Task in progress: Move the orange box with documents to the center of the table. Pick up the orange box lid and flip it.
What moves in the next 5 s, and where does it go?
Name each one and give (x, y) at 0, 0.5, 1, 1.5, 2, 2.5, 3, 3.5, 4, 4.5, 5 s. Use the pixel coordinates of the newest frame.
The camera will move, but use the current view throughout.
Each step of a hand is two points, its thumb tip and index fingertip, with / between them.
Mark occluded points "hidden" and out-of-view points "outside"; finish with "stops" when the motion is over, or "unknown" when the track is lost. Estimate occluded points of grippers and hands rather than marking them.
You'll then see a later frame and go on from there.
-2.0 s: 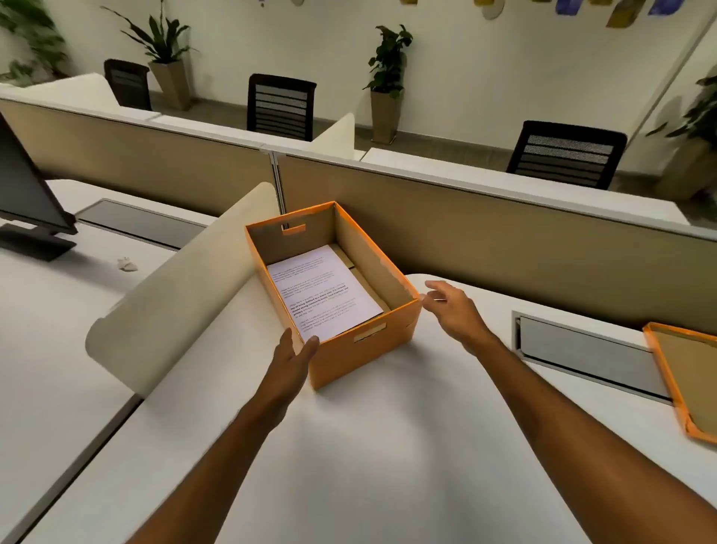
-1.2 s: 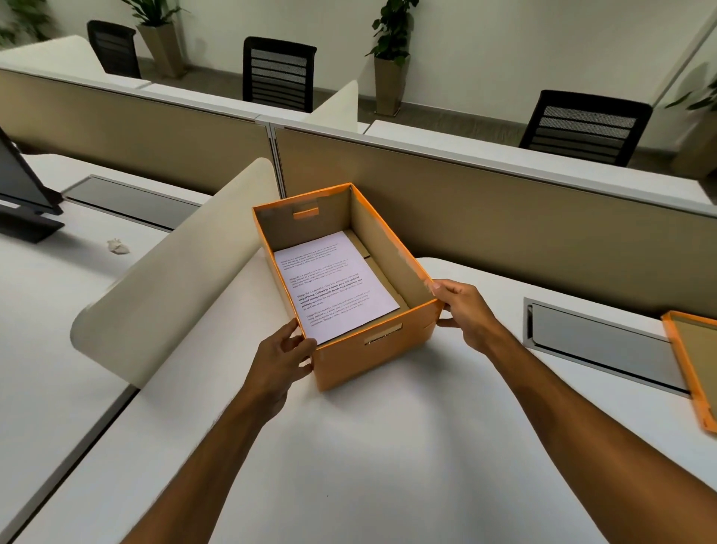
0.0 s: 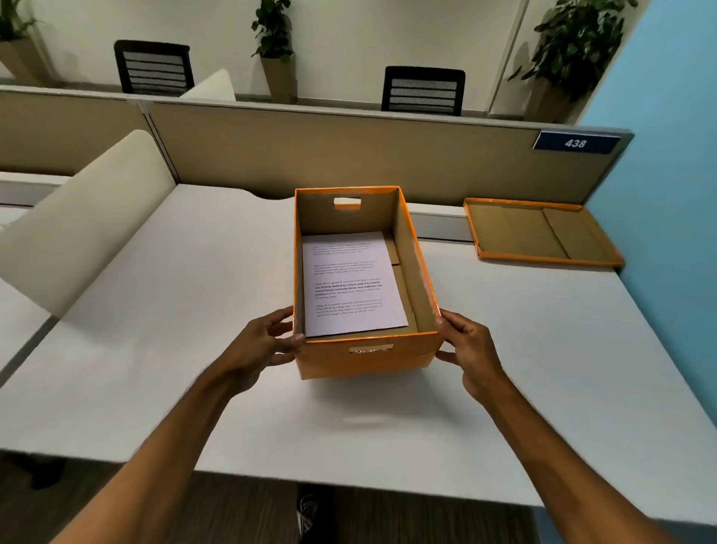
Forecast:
orange cardboard box with documents: (362, 283) (378, 314) (376, 329) (335, 323) stops
orange box lid: (540, 233) (540, 233) (540, 233) (540, 233) (540, 233) (540, 233) (540, 233) (517, 245) (523, 245) (513, 233) (481, 220)
left hand: (303, 339)/(298, 307) (310, 375)/(309, 343) (306, 390)/(304, 356) (329, 383)/(307, 334) (443, 325)/(423, 280) (512, 259)/(493, 236) (502, 249)/(477, 247) (489, 248)/(484, 250) (503, 243)/(499, 241) (500, 246)/(497, 236) (471, 267)/(457, 245)
right hand: (438, 317)/(434, 307) (458, 374)/(454, 362) (452, 395)/(452, 380) (462, 391)/(460, 383) (515, 348)/(510, 342) (571, 284)/(563, 282) (588, 259)/(589, 265) (583, 254)/(580, 256) (598, 257)/(602, 249) (604, 251)/(596, 252) (500, 229)/(504, 219)

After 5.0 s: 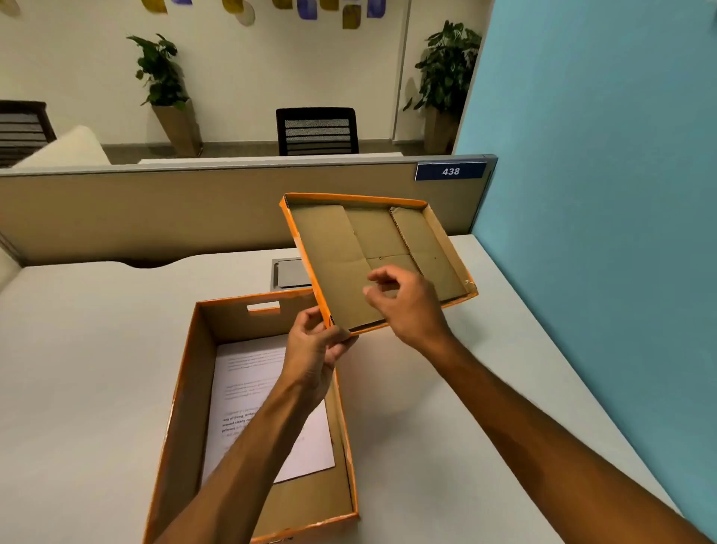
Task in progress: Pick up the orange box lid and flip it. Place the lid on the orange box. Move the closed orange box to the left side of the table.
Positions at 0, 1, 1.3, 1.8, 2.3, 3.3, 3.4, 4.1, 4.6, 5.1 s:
orange box lid: (375, 260) (472, 238) (480, 264) (461, 260) (379, 280) (260, 394) (262, 400) (265, 407) (264, 402) (272, 398)
left hand: (348, 332)/(332, 308) (428, 360)/(398, 311) (433, 357)/(425, 344) (436, 373)/(410, 343) (327, 390)/(310, 352) (151, 502)/(164, 462) (151, 506)/(165, 467) (155, 511)/(169, 472) (168, 470)/(176, 437) (184, 356)/(190, 362)
right hand: (368, 288)/(372, 274) (471, 271)/(493, 259) (515, 311)/(532, 291) (560, 331)/(567, 293) (529, 332)/(510, 326) (346, 438)/(346, 428) (346, 440)/(346, 430) (347, 447)/(348, 435) (341, 423)/(350, 404) (325, 332)/(324, 336)

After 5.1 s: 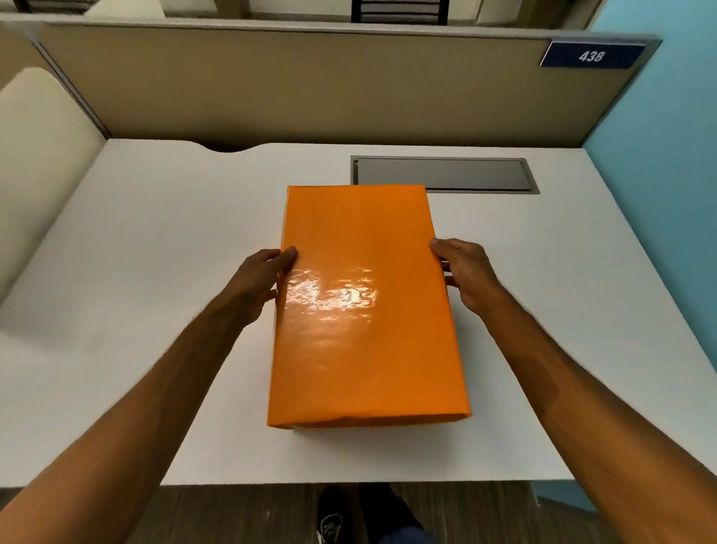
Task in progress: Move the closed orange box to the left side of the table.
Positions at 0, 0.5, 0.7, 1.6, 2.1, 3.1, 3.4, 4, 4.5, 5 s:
orange cardboard box with documents: (365, 314) (365, 314) (365, 314) (365, 314) (367, 310) (299, 261) (258, 255) (132, 216) (110, 191) (109, 180)
orange box lid: (365, 296) (363, 297) (363, 299) (365, 297) (366, 297) (296, 239) (250, 228) (119, 187) (99, 161) (96, 147)
left hand: (293, 243)/(292, 250) (296, 201)/(292, 218) (297, 204)/(290, 219) (287, 272)/(282, 253) (289, 278)/(280, 258) (235, 230)/(214, 224) (179, 221)/(163, 214) (45, 176)/(43, 168) (34, 153)/(37, 148) (38, 140)/(36, 138)
right hand: (434, 238)/(427, 242) (420, 194)/(420, 207) (419, 196)/(421, 208) (435, 262)/(435, 242) (437, 271)/(440, 254) (363, 223)/(371, 208) (308, 205)/(320, 194) (170, 168)/(196, 162) (139, 145)/(167, 142) (136, 131)/(164, 129)

